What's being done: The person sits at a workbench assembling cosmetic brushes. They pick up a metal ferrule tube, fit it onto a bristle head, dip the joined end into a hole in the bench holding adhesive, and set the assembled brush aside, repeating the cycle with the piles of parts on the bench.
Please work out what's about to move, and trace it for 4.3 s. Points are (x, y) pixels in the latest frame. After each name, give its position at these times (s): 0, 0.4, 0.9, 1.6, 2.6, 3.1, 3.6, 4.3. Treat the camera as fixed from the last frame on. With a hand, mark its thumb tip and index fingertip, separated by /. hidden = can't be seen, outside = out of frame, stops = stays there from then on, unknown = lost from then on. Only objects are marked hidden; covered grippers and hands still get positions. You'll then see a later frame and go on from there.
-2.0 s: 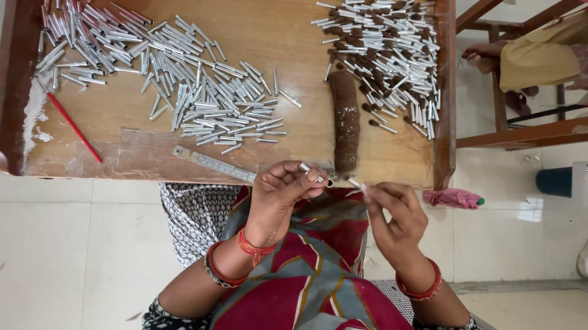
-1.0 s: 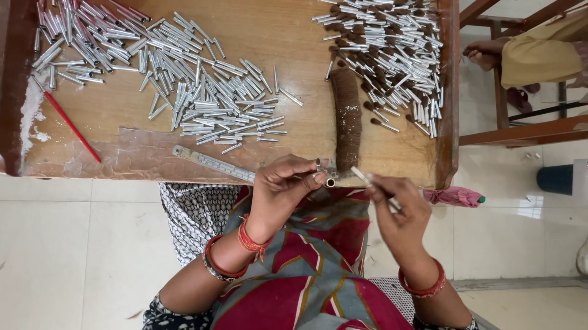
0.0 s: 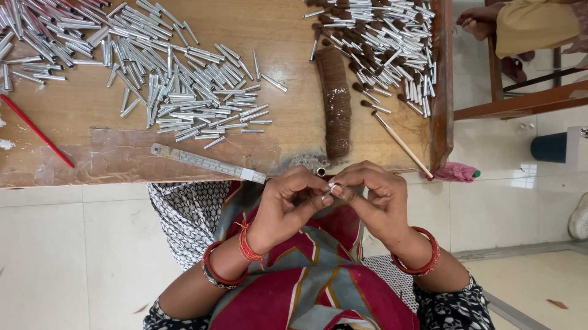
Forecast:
silver ferrule with bristle tip: (330, 187) (331, 190) (324, 195) (319, 192) (317, 200) (277, 198) (270, 182) (272, 180)
left hand: (329, 202)/(326, 192) (328, 204)/(326, 194) (314, 212)/(312, 200) (315, 202)/(316, 193) (319, 215)/(314, 208) (273, 204)/(273, 199) (236, 179)/(232, 163) (242, 176)/(238, 160)
right hand: (338, 191)/(336, 186) (341, 192)/(339, 187) (329, 201)/(330, 194) (327, 207)/(329, 198) (324, 201)/(325, 201) (287, 210)/(282, 198) (279, 196)/(271, 185) (285, 192)/(274, 180)

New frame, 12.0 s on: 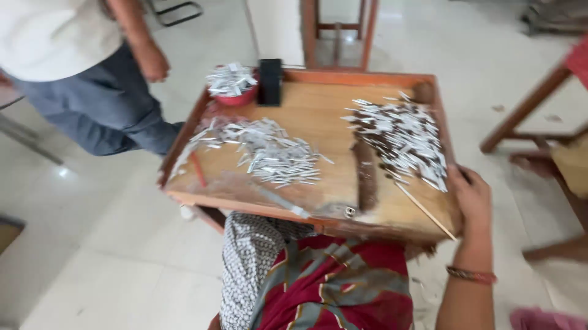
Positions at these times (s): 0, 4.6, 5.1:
right hand: (453, 171)/(457, 170) (387, 304)/(391, 305) (367, 270)/(369, 269)

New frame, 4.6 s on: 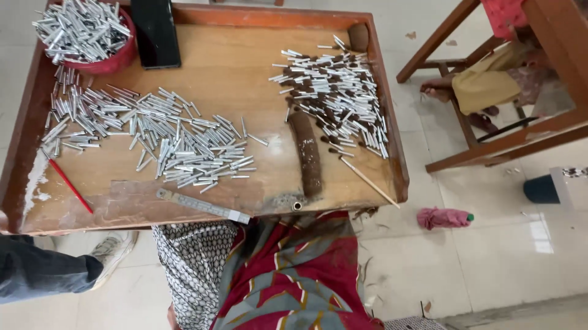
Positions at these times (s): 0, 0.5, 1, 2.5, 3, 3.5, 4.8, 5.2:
right hand: (345, 275)/(347, 275) (360, 261)/(360, 258) (307, 218)/(302, 203) (402, 208)/(390, 181) (401, 207)/(392, 193) (406, 216)/(398, 208) (353, 205)/(336, 193) (345, 199)/(325, 189)

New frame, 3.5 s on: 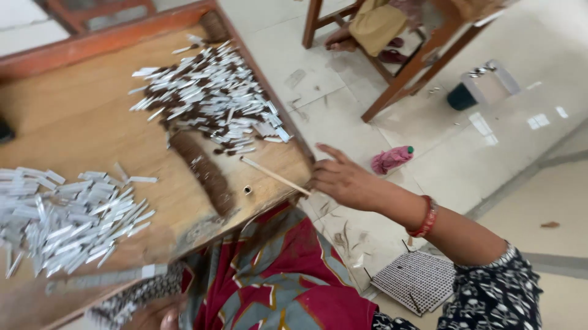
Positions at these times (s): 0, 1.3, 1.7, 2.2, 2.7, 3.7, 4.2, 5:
small tuft of brown bristles: hidden hidden hidden hidden (239, 208) (236, 223) (239, 232) (271, 209)
left hand: (165, 326)/(170, 323) (207, 195)/(158, 158) (224, 201)/(195, 150) (233, 204)/(196, 146) (229, 203)/(201, 147) (201, 226)/(183, 206) (235, 241)/(235, 236) (251, 220)/(248, 216)
right hand: (325, 187)/(314, 184) (269, 207)/(244, 206) (260, 203)/(234, 205) (247, 210)/(239, 206) (249, 210)/(237, 206) (251, 223)/(241, 216) (252, 235)/(241, 230) (283, 210)/(277, 206)

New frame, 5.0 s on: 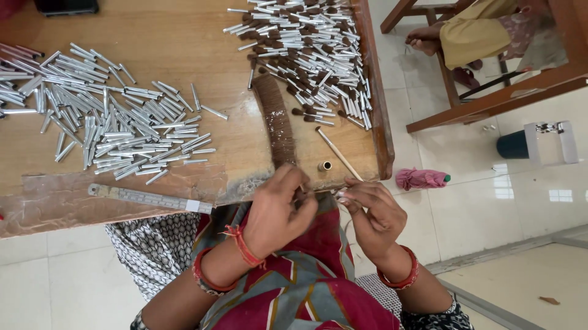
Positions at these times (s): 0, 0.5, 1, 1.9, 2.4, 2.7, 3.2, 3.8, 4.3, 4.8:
small brass cup mould: (325, 166) (312, 190) (294, 203) (288, 192) (278, 191) (278, 191) (277, 190) stops
small tuft of brown bristles: (334, 193) (325, 192) (297, 199) (284, 191) (277, 189) (277, 191) (276, 189) (271, 189) (286, 209) (286, 217)
left hand: (308, 195)/(306, 190) (305, 197)/(306, 182) (284, 211)/(285, 199) (274, 209)/(259, 178) (273, 203)/(261, 184) (276, 202)/(263, 183) (272, 198)/(264, 187) (270, 199)/(265, 189) (277, 219)/(283, 208) (279, 222)/(283, 223)
right hand: (344, 199)/(344, 194) (336, 192)/(332, 188) (307, 206)/(303, 194) (290, 197)/(285, 183) (285, 195)/(276, 178) (288, 199)/(276, 180) (287, 197)/(277, 179) (276, 195)/(272, 182) (295, 209)/(292, 205) (295, 221)/(291, 215)

